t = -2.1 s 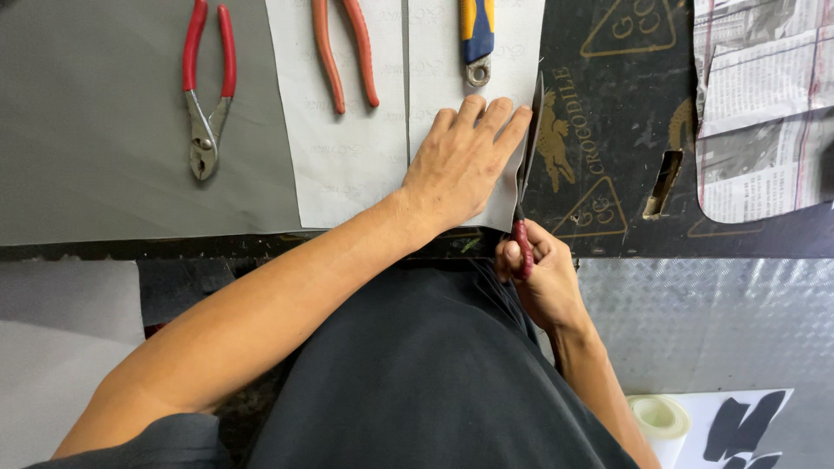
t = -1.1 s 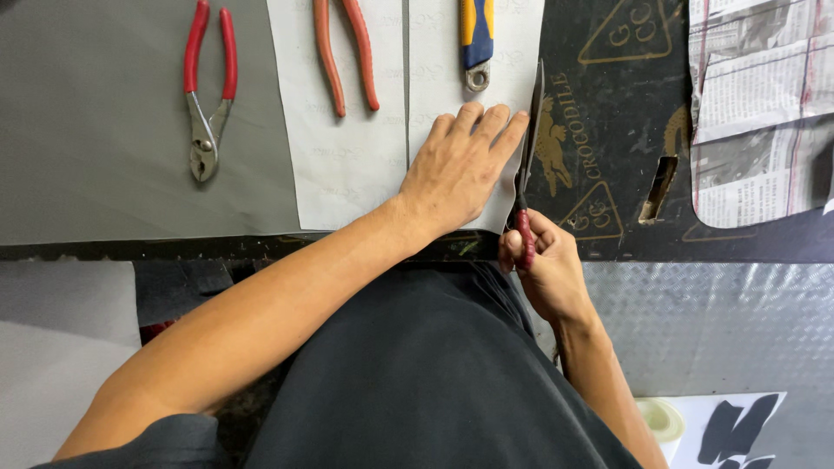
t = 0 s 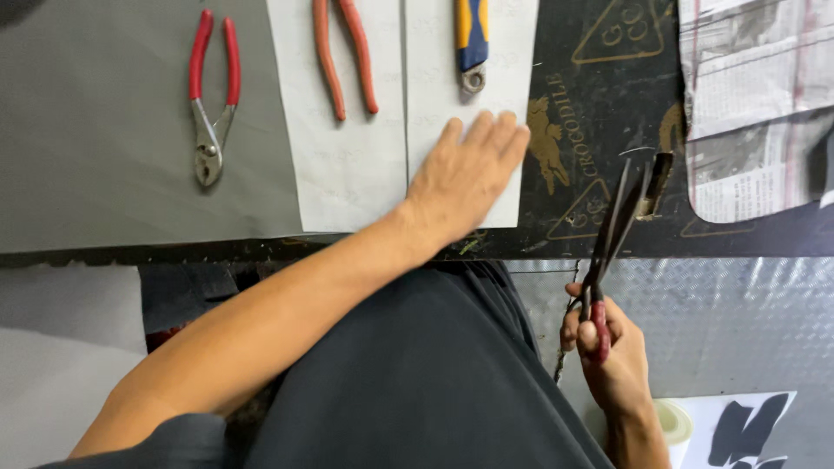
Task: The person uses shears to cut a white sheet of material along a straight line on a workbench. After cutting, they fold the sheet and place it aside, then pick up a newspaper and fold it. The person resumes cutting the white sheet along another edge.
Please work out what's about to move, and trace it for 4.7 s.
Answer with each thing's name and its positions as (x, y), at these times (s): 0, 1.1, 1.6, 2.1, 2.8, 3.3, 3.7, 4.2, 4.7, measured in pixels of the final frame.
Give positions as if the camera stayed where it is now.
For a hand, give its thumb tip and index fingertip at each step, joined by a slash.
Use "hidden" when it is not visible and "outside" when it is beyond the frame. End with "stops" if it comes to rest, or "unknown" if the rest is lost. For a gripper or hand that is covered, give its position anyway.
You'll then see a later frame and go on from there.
red-handled shears: (597, 270) (468, 303) (411, 288) (392, 274) (390, 264) (391, 264) (391, 265) (385, 254) (382, 242)
left hand: (488, 173)/(520, 128) (388, 176)/(389, 162) (384, 156)/(405, 136) (379, 145)/(404, 124) (386, 136)/(403, 120) (384, 136)/(401, 121) (390, 134)/(396, 129) (399, 123)/(410, 124) (417, 125)/(429, 118)
right hand: (579, 321)/(570, 289) (477, 363)/(476, 332) (404, 340)/(404, 316) (371, 326)/(382, 291) (370, 321)/(382, 289) (371, 322)/(383, 290) (370, 322)/(383, 291) (367, 314)/(377, 286) (363, 298)/(374, 271)

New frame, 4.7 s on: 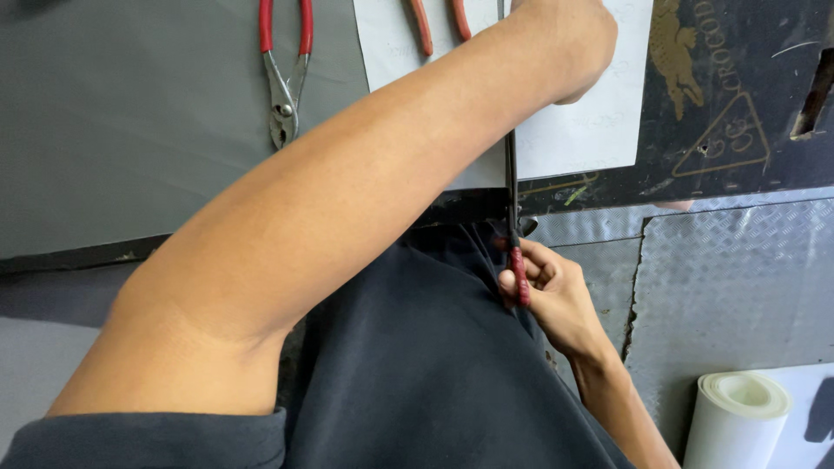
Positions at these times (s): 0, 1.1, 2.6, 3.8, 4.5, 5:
red-handled shears: (512, 211) (508, 131) (509, 122) (520, 68) (518, 49) (520, 35)
left hand: (544, 73)/(557, 64) (551, 107)/(543, 89) (566, 122)/(554, 97) (581, 118)/(574, 86) (593, 108)/(573, 87) (593, 101)/(573, 94)
right hand: (499, 275)/(498, 245) (496, 231)/(498, 237) (499, 212)/(500, 186) (522, 148)/(516, 144) (524, 125)/(516, 116) (529, 112)/(522, 101)

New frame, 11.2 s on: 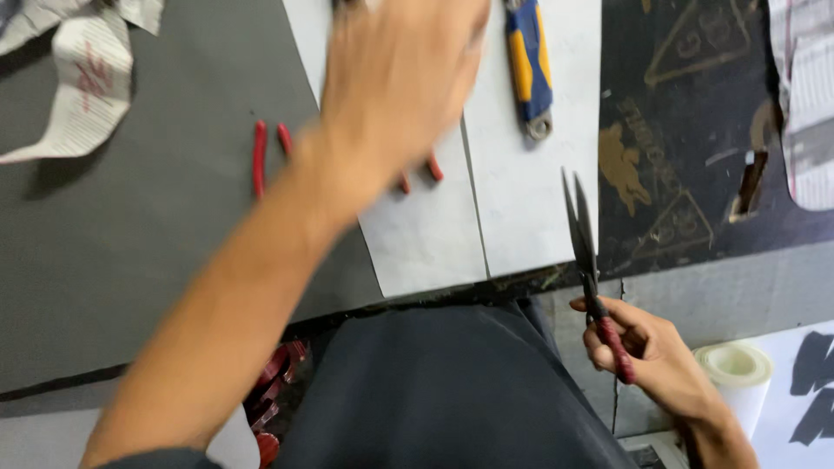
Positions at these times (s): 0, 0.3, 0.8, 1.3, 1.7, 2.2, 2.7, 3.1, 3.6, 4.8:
red-handled shears: (589, 276) (620, 308) (727, 284) (676, 238) (676, 230) (671, 223) (675, 219) (679, 218) (677, 211) (668, 217)
right hand: (591, 340)/(578, 306) (627, 361)/(621, 328) (771, 349)/(755, 293) (749, 282)/(700, 241) (744, 272)/(699, 230) (745, 263)/(696, 223) (745, 256)/(701, 220) (750, 254)/(710, 221) (757, 248)/(715, 210) (741, 256)/(703, 213)

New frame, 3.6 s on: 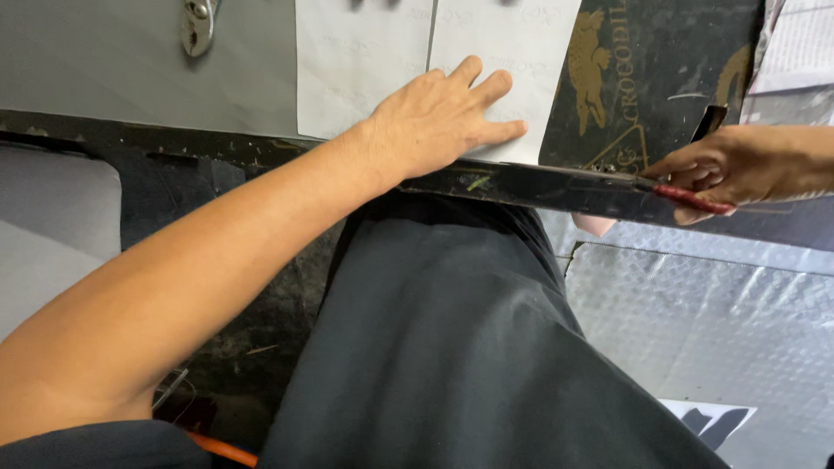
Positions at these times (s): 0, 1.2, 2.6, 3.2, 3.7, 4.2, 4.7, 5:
red-handled shears: (615, 179) (605, 179) (566, 173) (554, 169) (541, 170) (539, 169) (534, 170) (562, 178)
right hand: (676, 228)/(649, 190) (659, 227)/(638, 188) (622, 214)/(596, 173) (616, 208)/(589, 170) (596, 214)/(575, 177) (597, 209)/(572, 177) (592, 209)/(570, 180) (612, 221)/(588, 188)

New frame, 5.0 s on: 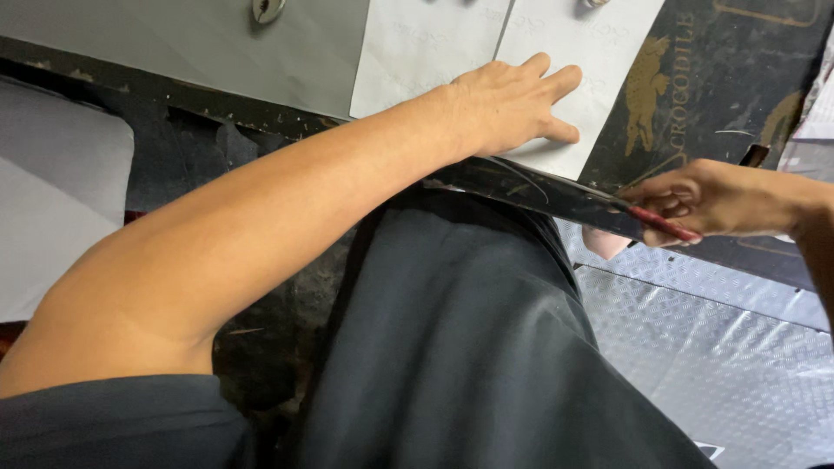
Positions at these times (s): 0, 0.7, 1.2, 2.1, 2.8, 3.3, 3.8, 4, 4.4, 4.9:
red-handled shears: (596, 194) (568, 179) (571, 180) (575, 179) (554, 177) (552, 179) (546, 184) (544, 183) (539, 184) (537, 187)
left hand: (529, 124)/(573, 140) (526, 123)/(574, 139) (531, 127)/(573, 140) (522, 124)/(571, 140) (530, 129)/(571, 139) (525, 127)/(574, 139) (448, 157)/(447, 165) (462, 176)/(468, 181) stops
right hand: (643, 242)/(618, 207) (618, 228)/(595, 188) (629, 224)/(601, 191) (628, 225)/(602, 193) (608, 220)/(581, 185) (599, 228)/(578, 193) (603, 233)/(570, 195) (601, 231)/(565, 193) (595, 230)/(561, 190) (590, 227)/(557, 193)

